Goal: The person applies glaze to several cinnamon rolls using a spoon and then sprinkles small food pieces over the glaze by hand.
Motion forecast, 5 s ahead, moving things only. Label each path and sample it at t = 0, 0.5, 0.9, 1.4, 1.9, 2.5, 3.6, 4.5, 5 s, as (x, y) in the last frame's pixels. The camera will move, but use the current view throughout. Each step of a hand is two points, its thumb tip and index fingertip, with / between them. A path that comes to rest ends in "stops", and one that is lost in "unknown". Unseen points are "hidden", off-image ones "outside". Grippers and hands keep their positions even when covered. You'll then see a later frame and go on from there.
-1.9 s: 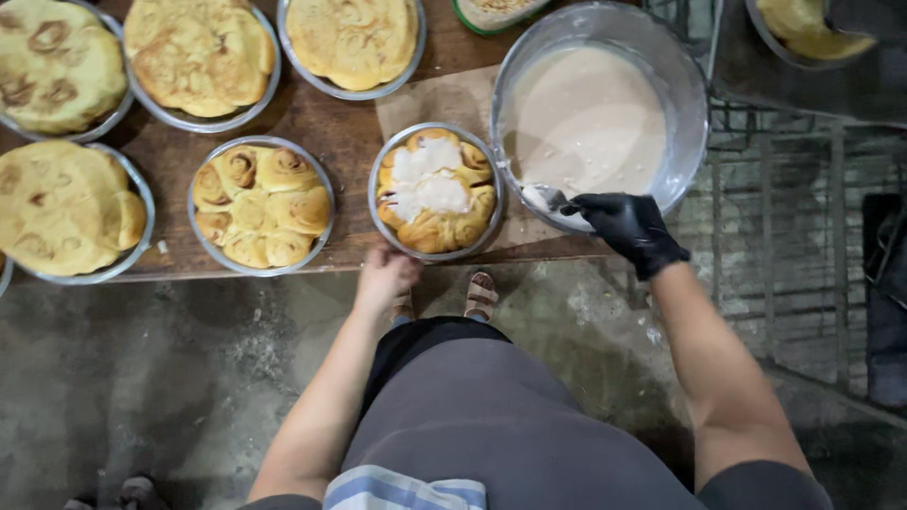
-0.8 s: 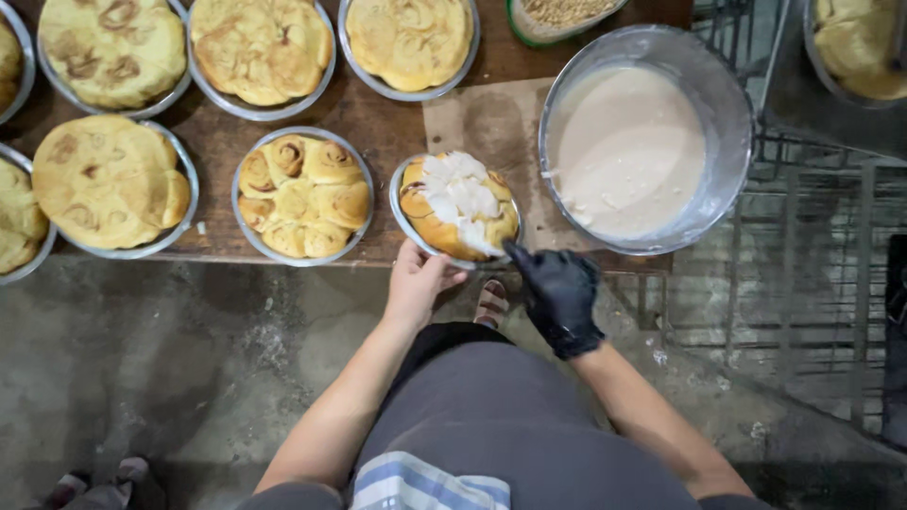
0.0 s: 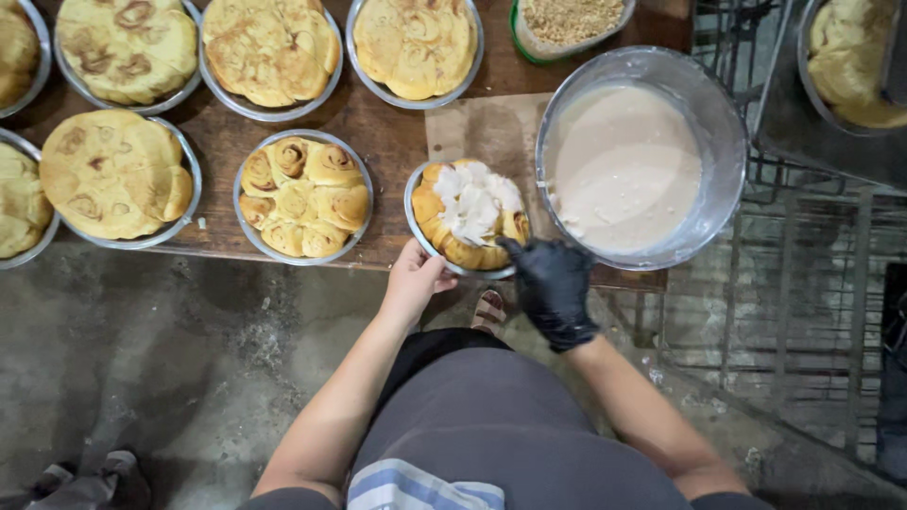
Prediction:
metal spoon: (499, 241) (498, 251) (580, 248) (545, 222) (485, 216) (537, 226) (490, 207) (509, 217) (516, 233)
left hand: (442, 255)/(441, 243) (433, 253)/(435, 241) (421, 244)/(427, 232) (449, 258)/(448, 251) (449, 241)/(449, 231) (432, 242)/(436, 236) (460, 259)/(458, 250) (446, 256)/(441, 252) (472, 255)/(469, 247)
right hand: (527, 257)/(505, 237) (528, 275)/(500, 250) (589, 259)/(594, 270) (572, 234)/(560, 224) (502, 221)/(507, 227) (584, 246)/(548, 211) (522, 223)/(494, 202) (546, 241)/(510, 207) (541, 270)/(520, 235)

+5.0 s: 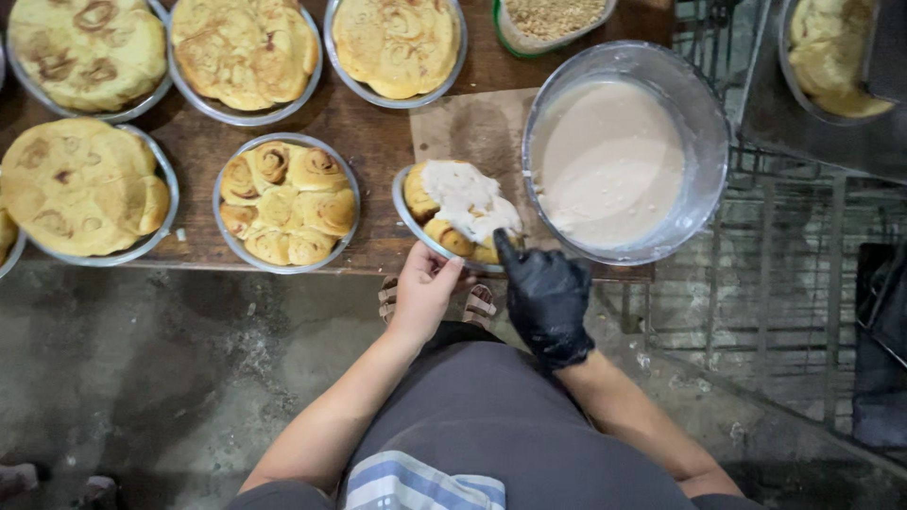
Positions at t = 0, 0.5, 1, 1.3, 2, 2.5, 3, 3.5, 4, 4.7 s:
round metal pan of glazed cinnamon rolls: (458, 215) (446, 225) (452, 221) (453, 222) (453, 227) (444, 234) (446, 232) (448, 221) (460, 218) (460, 229)
metal spoon: (499, 237) (568, 218) (498, 236) (458, 244) (466, 225) (503, 272) (473, 236) (497, 223) (482, 233) (556, 211)
left hand: (456, 260)/(452, 251) (428, 269)/(426, 256) (441, 264)/(439, 254) (447, 266)/(444, 258) (432, 263)/(429, 256) (407, 256)/(410, 245) (394, 233)/(404, 224) (384, 215)/(384, 190) (437, 284)/(440, 280) (437, 266)/(441, 264)
right hand: (526, 273)/(503, 238) (589, 231)/(576, 219) (516, 255)/(490, 232) (496, 265)/(470, 243) (503, 227)/(474, 214) (545, 267)/(504, 252) (516, 250)/(479, 227) (542, 246)/(504, 213) (508, 255)/(484, 220) (582, 235)/(561, 217)

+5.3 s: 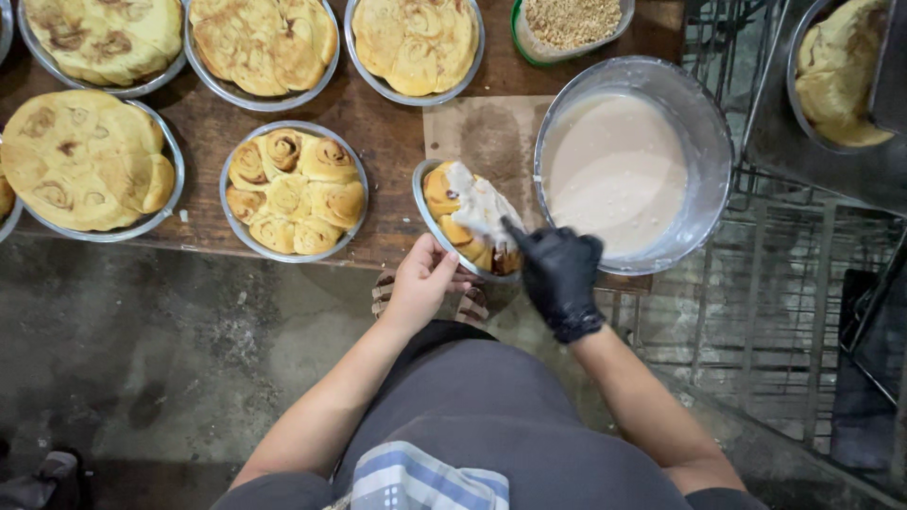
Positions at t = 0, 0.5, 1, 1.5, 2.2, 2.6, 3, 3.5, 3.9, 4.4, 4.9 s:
round metal pan of glazed cinnamon rolls: (469, 221) (463, 224) (452, 207) (475, 209) (474, 214) (463, 204) (451, 203) (393, 181) (414, 152) (414, 157) (294, 174)
metal spoon: (502, 231) (527, 277) (596, 235) (503, 232) (515, 262) (645, 236) (643, 220) stops
left hand: (452, 254)/(453, 253) (432, 247)/(438, 243) (396, 264)/(392, 242) (453, 259)/(452, 248) (451, 253)/(447, 250) (426, 237)/(432, 223) (395, 242)/(400, 220) (351, 252)/(348, 231) (377, 219)/(372, 192) (368, 224)/(366, 209) (258, 271)/(250, 251)
right hand: (542, 249)/(516, 215) (573, 293)/(536, 260) (610, 246)/(595, 236) (525, 247)/(495, 221) (552, 275)/(516, 250) (663, 246)/(658, 239) (662, 167)/(658, 150) (562, 38)/(568, 10) outside (442, 45)/(420, 32) (199, 191)/(162, 191)

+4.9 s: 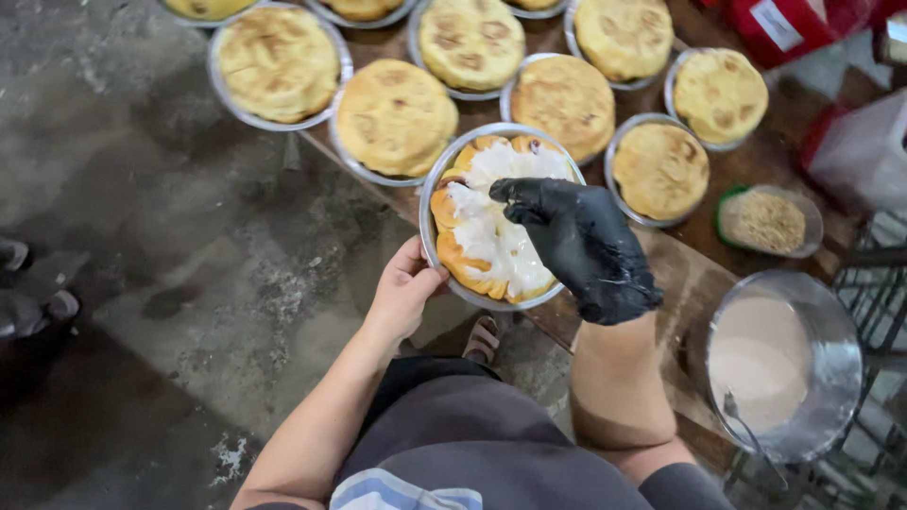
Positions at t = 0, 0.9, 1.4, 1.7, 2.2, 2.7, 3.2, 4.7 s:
round metal pan of glazed cinnamon rolls: (503, 215) (379, 209) (348, 210) (353, 228) (381, 217) (453, 192) (379, 189) (111, 57)
left hand: (443, 270)/(446, 251) (326, 284)/(322, 264) (299, 293)/(297, 265) (302, 299)/(301, 275) (332, 279)/(337, 238) (395, 242)/(397, 217) (321, 254)/(316, 240) (44, 110)/(41, 93)
right hand: (523, 212)/(504, 195) (398, 160)/(343, 155) (308, 227)/(271, 204) (506, 169)/(501, 148) (707, 241)/(725, 236) (750, 200)/(754, 193) (391, 187)/(373, 167) outside

